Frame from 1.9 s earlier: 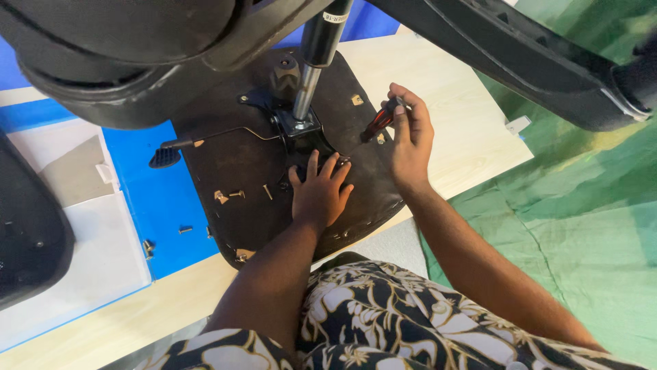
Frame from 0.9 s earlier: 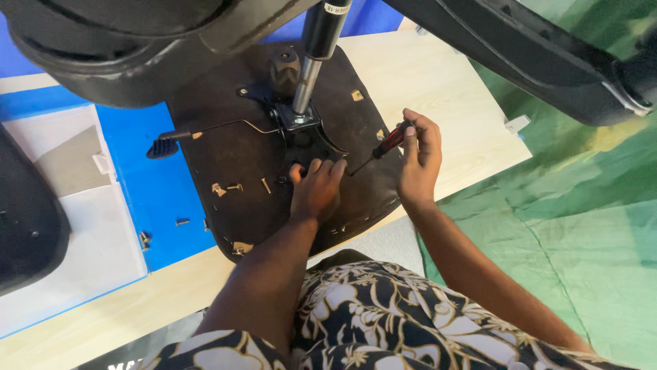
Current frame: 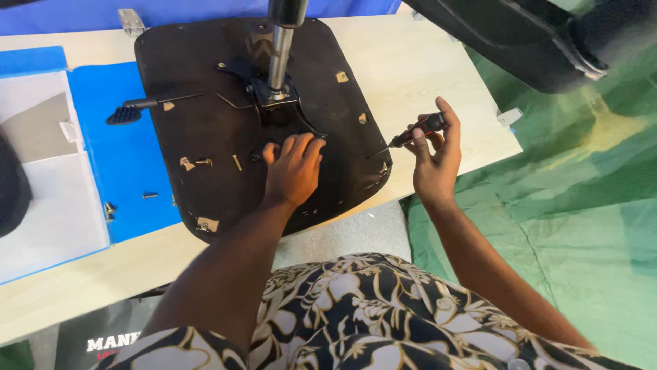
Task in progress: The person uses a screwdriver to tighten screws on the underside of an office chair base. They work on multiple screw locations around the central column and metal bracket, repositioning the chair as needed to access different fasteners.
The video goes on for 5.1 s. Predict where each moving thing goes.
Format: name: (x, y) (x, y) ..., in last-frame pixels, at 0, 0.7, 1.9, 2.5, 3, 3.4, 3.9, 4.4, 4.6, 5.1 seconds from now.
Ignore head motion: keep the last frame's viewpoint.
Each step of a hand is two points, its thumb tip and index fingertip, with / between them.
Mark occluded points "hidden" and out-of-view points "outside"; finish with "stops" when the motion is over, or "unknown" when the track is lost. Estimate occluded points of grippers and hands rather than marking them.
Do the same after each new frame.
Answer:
red and black screwdriver: (411, 135) (362, 131) (344, 135) (369, 132) (359, 144) (382, 140) (408, 94) (240, 66) (245, 30) (318, 24)
left hand: (318, 159)/(321, 144) (340, 163)/(336, 157) (336, 166)/(332, 160) (349, 169)/(344, 165) (355, 165)/(351, 162) (368, 178)/(364, 159) (377, 132)/(368, 116) (221, 81)/(213, 72) (217, 72)/(210, 62) (260, 80)/(262, 56)
right hand: (414, 132)/(439, 102) (366, 131)/(373, 97) (355, 109)/(351, 110) (382, 103)/(379, 105) (344, 122)/(366, 137) (366, 116)/(376, 122) (393, 96)/(404, 80) (238, 81)/(228, 61) (241, 32)/(238, 13) (312, 18)/(323, 10)

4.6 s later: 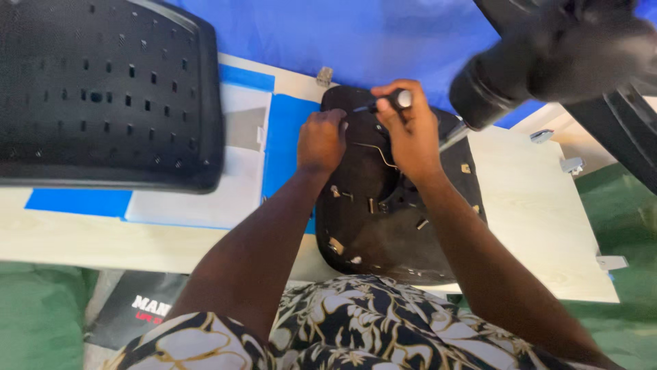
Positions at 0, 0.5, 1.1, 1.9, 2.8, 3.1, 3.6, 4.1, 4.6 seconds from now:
red and black screwdriver: (386, 103) (434, 117) (421, 124) (421, 129) (418, 132) stops
metal screw: (337, 116) (337, 116) (362, 118) (363, 124) stops
left hand: (345, 123)/(344, 115) (368, 140)/(377, 125) (374, 159)/(381, 133) (372, 162)/(381, 136) stops
right hand: (383, 103)/(386, 91) (432, 111)/(442, 108) (424, 119)/(433, 115) (423, 126)/(430, 120) (418, 135)/(426, 125) (415, 139)/(420, 130) (410, 141)/(413, 131) (414, 127)/(421, 141) (411, 135)/(421, 138)

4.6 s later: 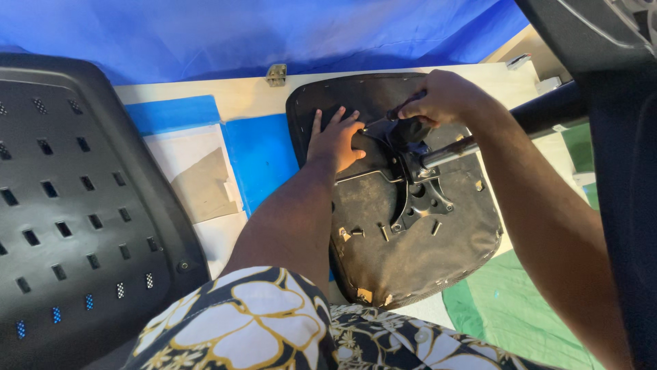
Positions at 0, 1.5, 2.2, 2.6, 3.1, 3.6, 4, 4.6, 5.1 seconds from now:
red and black screwdriver: (402, 110) (407, 106) (406, 104) (410, 102) (412, 101) (412, 101) (410, 103) (411, 102) (405, 102)
right hand: (402, 116)/(412, 116) (427, 83)/(434, 66) (424, 84)/(430, 85) (434, 89)/(435, 76) (442, 91)/(450, 66) (437, 91)/(444, 69) (429, 90)/(429, 77) (430, 89)/(436, 70) (420, 86)/(424, 74)

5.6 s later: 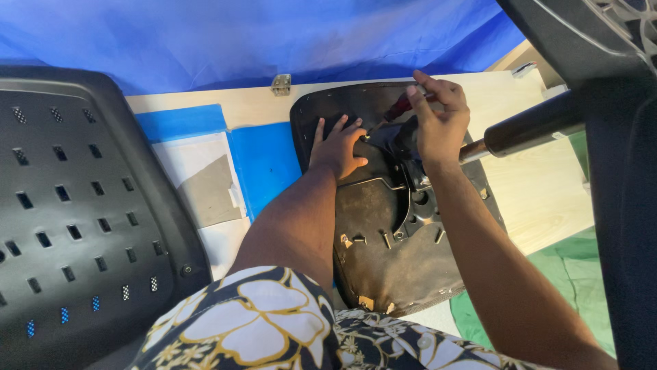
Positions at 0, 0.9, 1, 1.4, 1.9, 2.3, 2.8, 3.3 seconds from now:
right hand: (412, 92)/(416, 78) (405, 91)/(410, 74) (403, 91)/(406, 71) (408, 83)/(409, 66) (416, 80)/(415, 61) (420, 82)/(426, 62) (412, 86)/(415, 77) (409, 79)/(412, 73)

